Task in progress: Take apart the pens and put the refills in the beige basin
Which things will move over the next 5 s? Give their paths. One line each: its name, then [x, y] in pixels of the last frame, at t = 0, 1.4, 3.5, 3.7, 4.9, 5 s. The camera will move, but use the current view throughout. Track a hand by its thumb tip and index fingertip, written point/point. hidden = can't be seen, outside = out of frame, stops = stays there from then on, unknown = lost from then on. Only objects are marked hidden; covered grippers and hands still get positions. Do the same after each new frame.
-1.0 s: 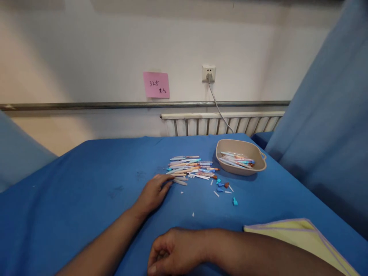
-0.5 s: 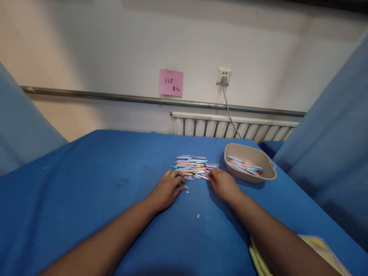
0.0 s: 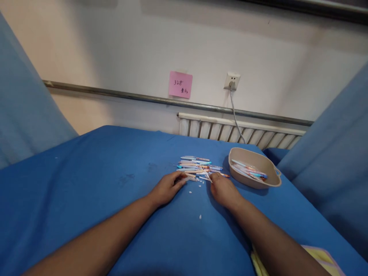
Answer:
white pen: [185, 179] [192, 185] [187, 168] [183, 164] [194, 179] [194, 181]
pen barrel with red tip: hidden hidden [223, 179] [212, 177] [210, 182] [215, 184]
left hand: [188, 181]/[190, 179] [190, 188]/[195, 186] [188, 175]/[189, 171] [185, 172]/[185, 168] [193, 185]/[195, 182] [193, 186]/[197, 185]
right hand: [214, 184]/[210, 181] [202, 182]/[197, 181] [230, 162]/[231, 169] [217, 173]/[216, 172] [215, 181]/[216, 185] [216, 181]/[216, 184]

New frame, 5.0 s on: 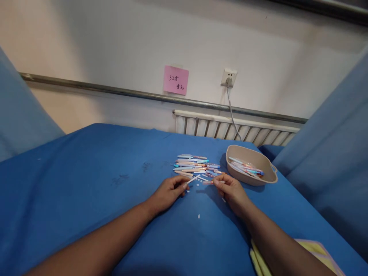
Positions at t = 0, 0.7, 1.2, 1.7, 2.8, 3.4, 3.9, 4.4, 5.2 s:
white pen: [191, 180] [197, 187] [196, 193] [197, 194] [196, 193] [203, 190] [237, 159] [246, 161] hidden
pen barrel with red tip: [213, 182] [216, 184] [211, 191] [209, 192] [210, 191] [210, 189] hidden hidden hidden
left hand: [190, 186]/[194, 184] [190, 191]/[196, 192] [193, 198]/[200, 197] [195, 200]/[198, 196] [195, 199]/[195, 187] [197, 197]/[195, 199] [231, 161]/[230, 161] [243, 158]/[242, 154] [183, 179]/[187, 178]
right hand: [214, 180]/[214, 183] [211, 182]/[212, 186] [205, 192]/[204, 195] [205, 193]/[204, 195] [204, 191]/[205, 195] [201, 193]/[204, 189] [196, 197]/[194, 194] [196, 197]/[190, 191] [211, 182]/[206, 181]

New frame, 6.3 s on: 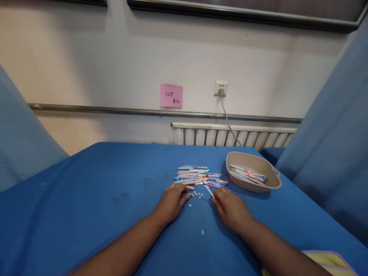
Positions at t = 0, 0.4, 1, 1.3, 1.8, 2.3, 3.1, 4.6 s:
white and pink pen: [209, 190] [206, 192] [205, 195] [202, 201] [198, 209] [203, 208] [194, 191] [199, 194]
translucent pink pen barrel: hidden hidden hidden hidden hidden hidden [211, 184] [213, 193]
left hand: [190, 195]/[190, 195] [191, 194]/[196, 191] [192, 197]/[197, 197] [196, 205]/[202, 205] [205, 211]/[210, 214] [205, 211]/[209, 215] [196, 195]/[196, 194] [199, 199]/[200, 198]
right hand: [215, 198]/[214, 202] [215, 196]/[210, 197] [215, 196]/[211, 200] [212, 201]/[208, 204] [205, 210]/[199, 203] [202, 209]/[200, 199] [218, 195]/[213, 189] [218, 194]/[218, 194]

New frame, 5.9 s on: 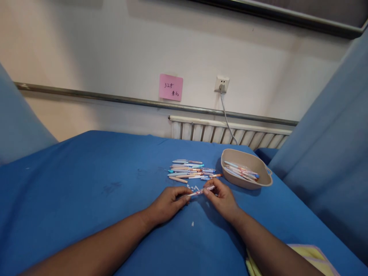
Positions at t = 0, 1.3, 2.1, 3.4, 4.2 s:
white and pink pen: [198, 192] [195, 198] [195, 201] [198, 197] [195, 203]
translucent pink pen barrel: [208, 189] [202, 197] [200, 200] [206, 196] hidden
left hand: [191, 198]/[195, 201] [192, 202]/[195, 201] [193, 204]/[195, 205] [194, 201]/[192, 204] [193, 200]/[190, 209]
right hand: [204, 191]/[205, 191] [201, 198]/[202, 200] [200, 199]/[201, 205] [199, 199]/[200, 200] [199, 202]/[199, 196]

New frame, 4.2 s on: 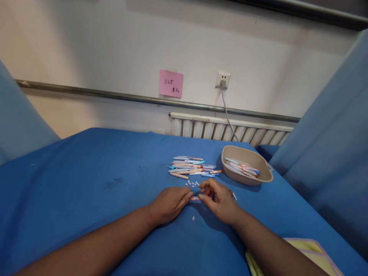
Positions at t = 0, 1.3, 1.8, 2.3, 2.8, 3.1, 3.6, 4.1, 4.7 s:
white and pink pen: [195, 199] [242, 163] [237, 164] hidden hidden hidden hidden hidden hidden
left hand: [193, 195]/[190, 204] [190, 186]/[190, 184] [182, 176]/[184, 174] [177, 174]/[180, 172] [180, 180]/[185, 177] [178, 180]/[181, 180] [177, 182]/[181, 181] [176, 188]/[179, 186] [178, 188]/[178, 188]
right hand: [199, 197]/[199, 191] [248, 165]/[246, 164] [245, 169]/[244, 170] [210, 186]/[206, 178] [211, 186]/[208, 181] [213, 187]/[211, 185] [207, 178]/[203, 173] [200, 182]/[200, 176] [210, 183]/[210, 182]

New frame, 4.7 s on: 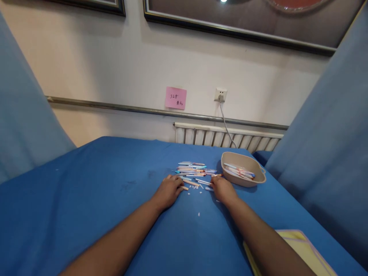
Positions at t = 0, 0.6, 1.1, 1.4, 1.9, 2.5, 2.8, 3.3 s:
thin white pen refill: [204, 182] [204, 181] [204, 181] [205, 181] [202, 180] [195, 187] [194, 188] [196, 186]
left hand: [184, 188]/[184, 188] [183, 188]/[185, 187] [183, 188]/[185, 187] [184, 188]/[185, 187] [183, 182]/[184, 174] [185, 183]/[186, 185] [186, 184]/[187, 187] [184, 185]/[186, 182]
right hand: [212, 184]/[212, 184] [212, 184]/[212, 184] [215, 186]/[212, 186] [216, 186]/[212, 185] [212, 185]/[209, 185] [205, 189]/[203, 189] [201, 192]/[201, 192] [201, 191]/[201, 191]

